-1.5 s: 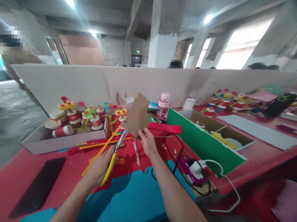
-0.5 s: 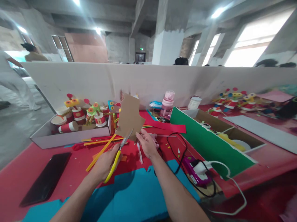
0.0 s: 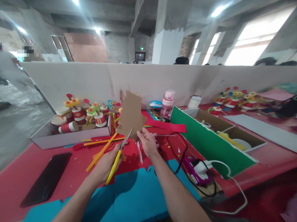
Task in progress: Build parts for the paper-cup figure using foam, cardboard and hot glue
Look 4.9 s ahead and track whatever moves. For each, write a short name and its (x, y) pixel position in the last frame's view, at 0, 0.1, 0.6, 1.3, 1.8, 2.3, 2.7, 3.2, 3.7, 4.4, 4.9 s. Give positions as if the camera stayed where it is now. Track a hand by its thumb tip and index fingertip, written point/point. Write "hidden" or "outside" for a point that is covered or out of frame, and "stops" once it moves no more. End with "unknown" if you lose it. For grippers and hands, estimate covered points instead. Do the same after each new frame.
large brown cardboard sheet: (131, 115) (132, 115) (131, 116) (131, 115) (131, 117) (131, 118) (131, 118) (125, 122) (124, 122) (130, 122) (131, 122)
left hand: (123, 156)/(123, 155) (124, 156)/(125, 155) (125, 157)/(125, 155) (124, 156)/(125, 153) (124, 155)/(124, 152) (124, 155)/(124, 153) (124, 156)/(124, 150) (121, 154)/(121, 148) (123, 153)/(123, 146) (122, 158)/(123, 151) (119, 157)/(122, 147)
right hand: (138, 131)/(135, 128) (138, 131)/(135, 128) (138, 131)/(135, 127) (138, 131)/(135, 128) (138, 131)/(135, 127) (138, 131)/(137, 135) (137, 132)/(140, 139) (132, 136)/(135, 142) (132, 136)/(135, 142) (138, 131)/(138, 137) (138, 132)/(138, 136)

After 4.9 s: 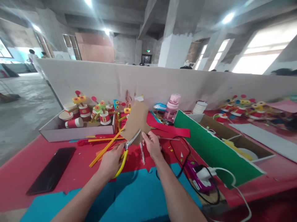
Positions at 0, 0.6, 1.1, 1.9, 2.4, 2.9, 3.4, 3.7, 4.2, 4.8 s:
large brown cardboard sheet: (136, 122) (134, 125) (135, 124) (134, 124) (134, 125) (134, 127) (132, 128) (134, 127) (132, 127) (131, 127)
left hand: (122, 156)/(125, 146) (120, 151)/(122, 144) (126, 152)/(123, 147) (123, 151)/(122, 145) (122, 150)/(120, 146) (122, 151)/(121, 145) (128, 153)/(123, 151) (127, 157)/(126, 146) (127, 154)/(126, 147) (125, 153)/(124, 149)

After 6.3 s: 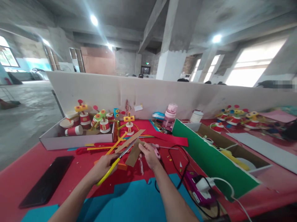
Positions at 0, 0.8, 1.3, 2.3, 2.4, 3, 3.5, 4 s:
large brown cardboard sheet: (130, 141) (134, 140) (133, 140) (136, 139) (135, 138) (130, 140) (129, 141) (130, 143)
small brown cardboard strip: (134, 154) (139, 153) (141, 150) stops
left hand: (119, 165)/(119, 166) (125, 165)/(125, 161) (127, 165)/(126, 162) (127, 165)/(124, 167) (127, 164)/(125, 162) (124, 162)/(126, 156) (121, 164)/(123, 160) (122, 161)/(123, 153)
right hand: (138, 144)/(137, 148) (143, 141)/(141, 140) (142, 142)/(141, 143) (142, 142)/(140, 141) (142, 142)/(140, 143) (139, 144)/(136, 145) (139, 145)/(139, 150) (141, 141)/(140, 142)

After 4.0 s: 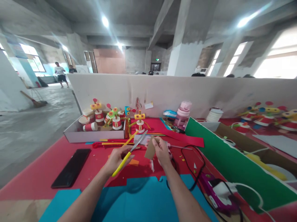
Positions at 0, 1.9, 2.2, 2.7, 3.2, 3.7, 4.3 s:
yellow-handled scissors: (129, 154) (124, 148) (119, 144) (123, 147) (119, 146) (121, 146) (127, 154)
small brown cardboard strip: (151, 148) (160, 124) (162, 135) (143, 160) (134, 166) (138, 161) (148, 149)
left hand: (134, 157)/(135, 149) (129, 151)/(128, 144) (124, 147)/(121, 140) (131, 152)/(129, 141) (128, 154)/(128, 142) (130, 150)/(128, 141) (129, 154)/(131, 146)
right hand: (152, 139)/(151, 140) (162, 112)/(160, 113) (169, 121)/(158, 127) (146, 139)/(133, 153) (144, 142)/(144, 147) (135, 149)/(133, 149) (147, 141)/(145, 142)

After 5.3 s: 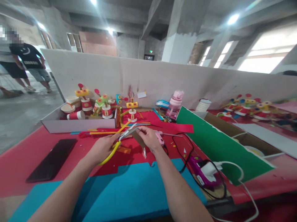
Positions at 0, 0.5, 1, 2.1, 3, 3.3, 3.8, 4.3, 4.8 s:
yellow-handled scissors: (118, 142) (119, 142) (120, 142) (110, 132) (118, 142) (118, 142) (118, 143) (118, 143) (117, 139)
small brown cardboard strip: (139, 138) (139, 138) (140, 138) (131, 139) (139, 137) stops
left hand: (120, 143)/(124, 135) (118, 144)/(122, 136) (118, 145)/(122, 140) (118, 136)/(117, 133) (120, 143)/(123, 136) (121, 143)/(123, 137) (120, 144)/(122, 139) (119, 145)/(122, 141) (119, 141)/(119, 139)

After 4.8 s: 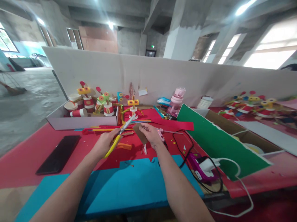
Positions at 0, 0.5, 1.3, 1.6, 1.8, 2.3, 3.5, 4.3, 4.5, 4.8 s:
yellow-handled scissors: (118, 136) (113, 130) (114, 132) (118, 137) (123, 140) stops
small brown cardboard strip: (140, 134) (131, 130) (130, 149) (143, 124) (148, 122) (145, 122) stops
left hand: (121, 138)/(121, 136) (122, 131)/(122, 124) (124, 136)/(125, 128) (122, 137)/(123, 132) (124, 142)/(125, 136) (123, 142)/(125, 136) (124, 142)/(125, 138) (122, 143)/(124, 138) stops
right hand: (138, 128)/(137, 127) (138, 127)/(141, 127) (126, 144)/(124, 144) (144, 122)/(144, 120) (148, 121)/(148, 119) (145, 121)/(145, 119) stops

